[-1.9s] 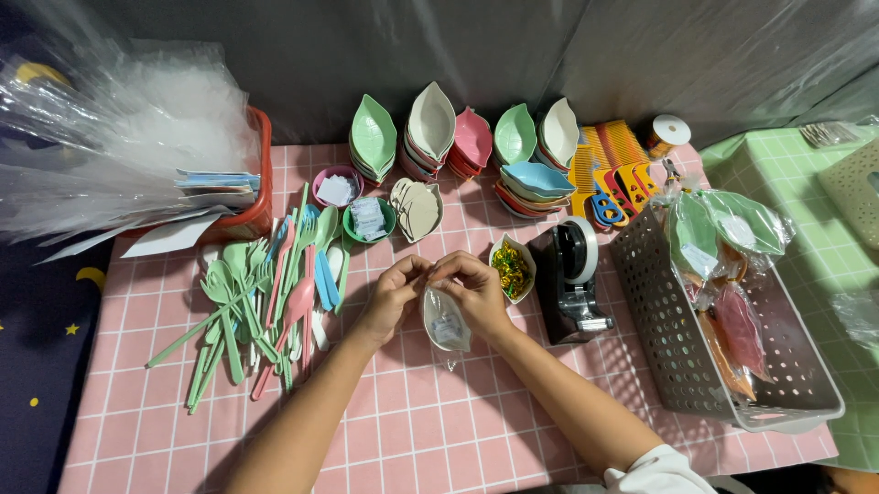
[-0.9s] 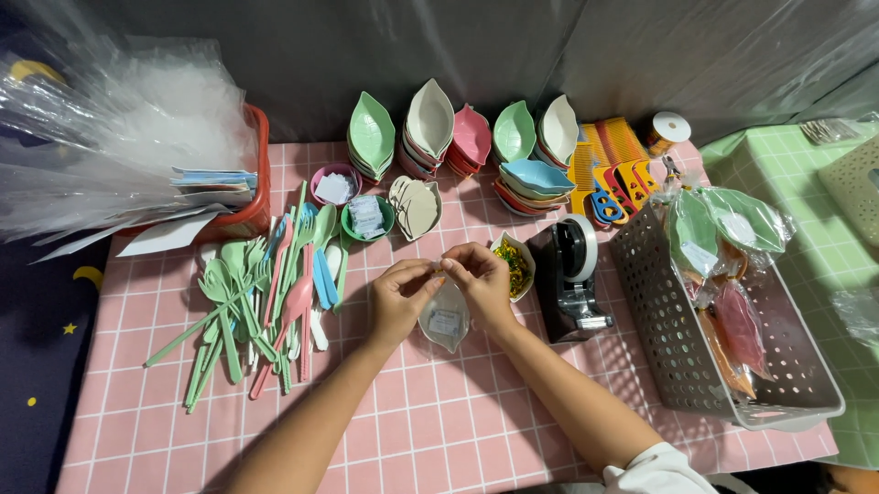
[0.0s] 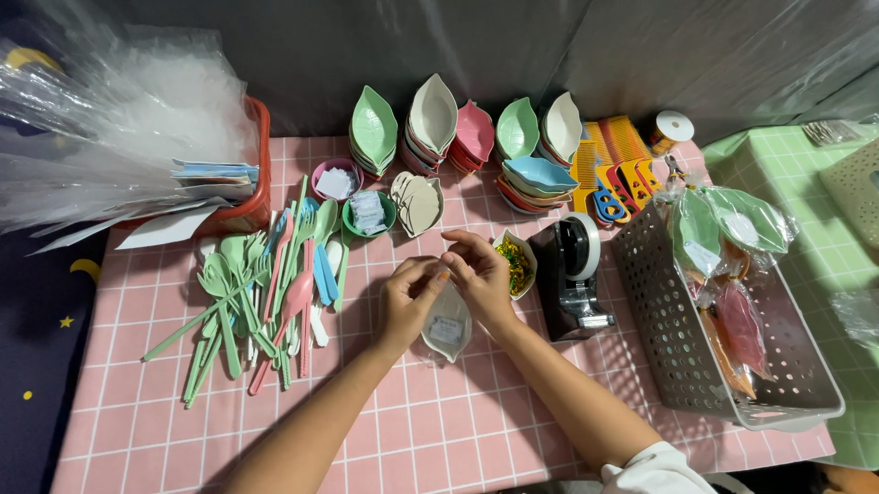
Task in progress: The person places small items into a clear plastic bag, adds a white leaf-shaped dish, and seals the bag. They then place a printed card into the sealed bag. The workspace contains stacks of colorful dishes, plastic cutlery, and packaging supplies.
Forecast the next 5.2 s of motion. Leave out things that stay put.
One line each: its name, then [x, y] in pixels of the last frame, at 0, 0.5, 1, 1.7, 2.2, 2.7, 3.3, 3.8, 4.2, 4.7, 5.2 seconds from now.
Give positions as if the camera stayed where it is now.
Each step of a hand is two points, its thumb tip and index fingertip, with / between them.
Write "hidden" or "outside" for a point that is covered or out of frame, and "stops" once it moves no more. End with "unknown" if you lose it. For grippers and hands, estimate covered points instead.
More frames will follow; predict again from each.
white leaf-shaped dish in clear bag: [445, 324] [437, 313] [441, 311] [450, 309] [452, 311] [448, 306] [442, 314] [442, 312] [433, 316] stops
left hand: [445, 273]/[445, 265] [423, 258]/[422, 262] [419, 257]/[420, 255] [435, 271]/[434, 271] [439, 274]/[435, 273] [434, 265]/[425, 257] [421, 265]/[422, 275] [444, 269]/[435, 260] [439, 266]/[438, 266] [428, 264]/[428, 266] [420, 258]/[420, 261]
right hand: [440, 254]/[443, 234] [425, 269]/[432, 239] [429, 265]/[435, 242] [431, 269]/[436, 259] [430, 273]/[437, 265] [429, 267]/[434, 261] [426, 272]/[438, 253] [440, 255]/[441, 254] [445, 254]/[442, 257] [441, 254]/[439, 257] [427, 269]/[439, 250]

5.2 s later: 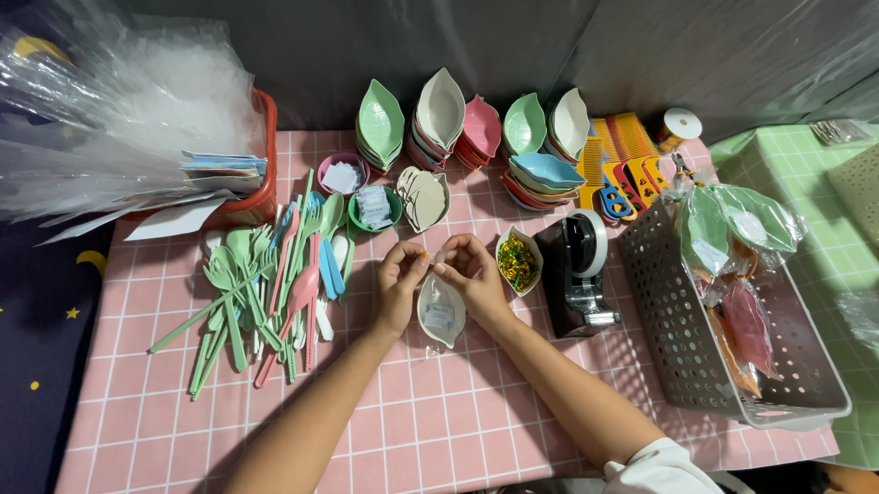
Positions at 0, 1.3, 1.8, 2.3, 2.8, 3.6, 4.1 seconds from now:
white leaf-shaped dish in clear bag: [441, 310] [826, 339] [739, 339] stops
blue floral printed card: hidden hidden hidden hidden hidden [158, 181] [347, 336]
left hand: [426, 253]/[426, 256] [450, 289]/[455, 285] [441, 283]/[447, 277] [386, 249]/[391, 256] [331, 222]/[344, 215] [141, 203]/[169, 160] [280, 310]/[294, 282]
right hand: [433, 264]/[445, 246] [873, 300]/outside [718, 337]/[749, 294] [442, 299]/[428, 265] [430, 286]/[421, 260] [433, 285]/[421, 260] [450, 275]/[425, 273]

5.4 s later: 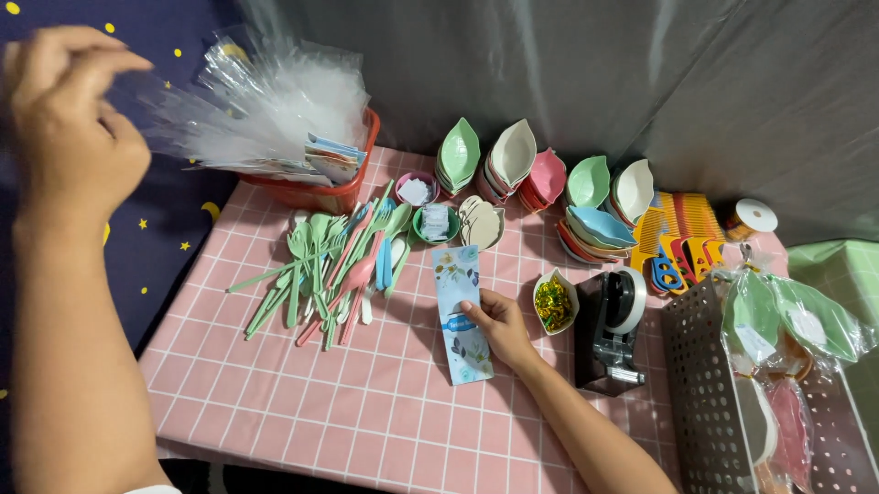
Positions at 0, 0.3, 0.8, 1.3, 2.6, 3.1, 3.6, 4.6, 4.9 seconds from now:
blue floral printed card: [463, 314] [464, 313] [470, 304] [490, 290] [472, 305] stops
long clear plastic sleeve: hidden [198, 128] [218, 94] [373, 276] [461, 391] [473, 394] stops
left hand: [102, 115]/[141, 64] [152, 116]/[136, 84] [165, 57]/[127, 32] [362, 248]/[374, 218] [466, 295]/[463, 294] [467, 291]/[468, 292] [467, 292]/[470, 294] [466, 298]/[468, 303] [468, 302]/[466, 309]
right hand: [462, 305]/[459, 310] [464, 303]/[462, 309] [473, 294]/[474, 304] [496, 282]/[490, 284] [466, 298]/[467, 293] [469, 291]/[468, 297] stops

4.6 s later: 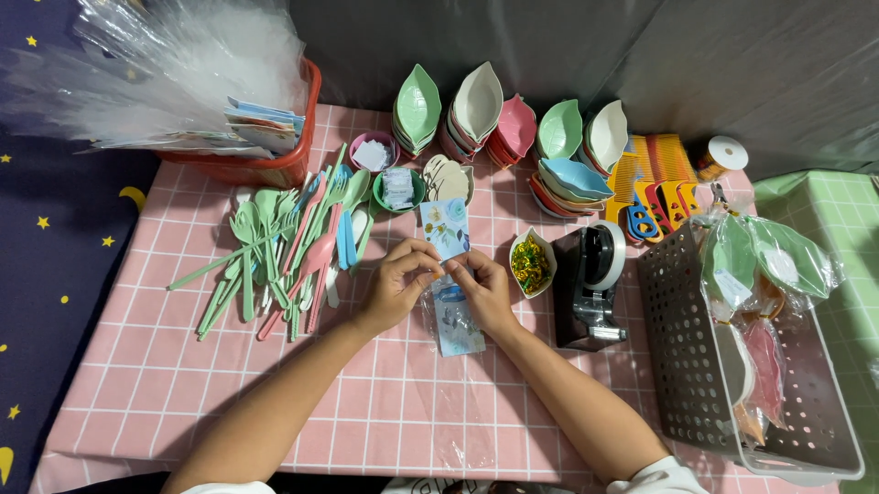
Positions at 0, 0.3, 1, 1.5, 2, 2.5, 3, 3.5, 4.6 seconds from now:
blue floral printed card: [452, 277] [449, 279] [462, 267] [457, 271] [456, 272] [487, 226] [519, 211] [503, 219] [476, 231]
long clear plastic sleeve: [457, 368] [456, 369] [463, 362] [458, 367] [462, 370] [466, 367] [440, 364] [438, 367] [388, 362]
left hand: [440, 270]/[442, 275] [442, 274]/[441, 282] [431, 266]/[425, 231] [446, 271]/[420, 214] [441, 278]/[435, 224] [430, 276]/[425, 223] [436, 277]/[417, 214] [440, 282]/[418, 212] [431, 273]/[409, 216]
right hand: [446, 259]/[442, 269] [445, 260]/[443, 270] [458, 247]/[451, 256] [454, 252]/[447, 260] [446, 257]/[444, 263] [475, 248]/[500, 211] [512, 221]/[520, 223] [504, 230]/[511, 233] [483, 240]/[487, 233]

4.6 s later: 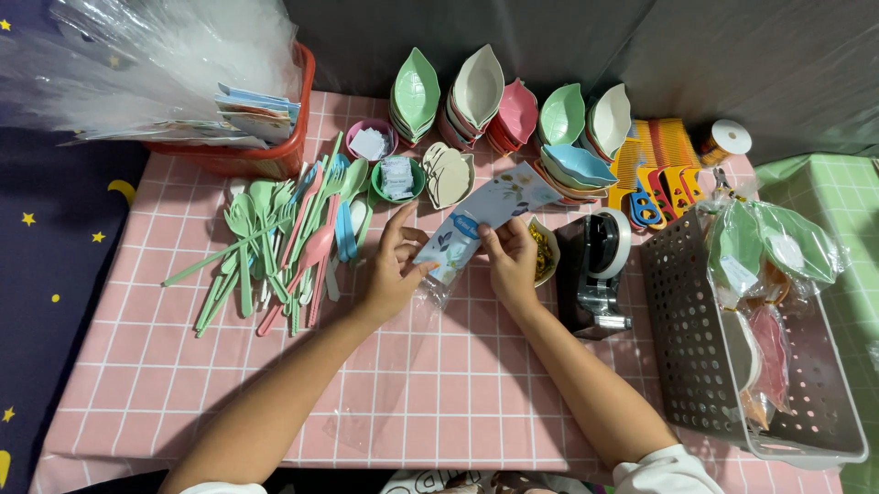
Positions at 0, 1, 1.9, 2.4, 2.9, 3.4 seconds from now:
blue floral printed card: [478, 220] [456, 240] [457, 241] [456, 245] [450, 256] [439, 259]
left hand: [433, 263]/[409, 205] [435, 262]/[406, 205] [435, 259]/[421, 217] [433, 256]/[427, 221] [430, 255]/[416, 214] [431, 253]/[406, 205]
right hand: [484, 228]/[489, 221] [461, 243]/[464, 237] [458, 244]/[462, 233] [455, 251]/[458, 243] [458, 243]/[459, 250] [437, 258]/[447, 250]

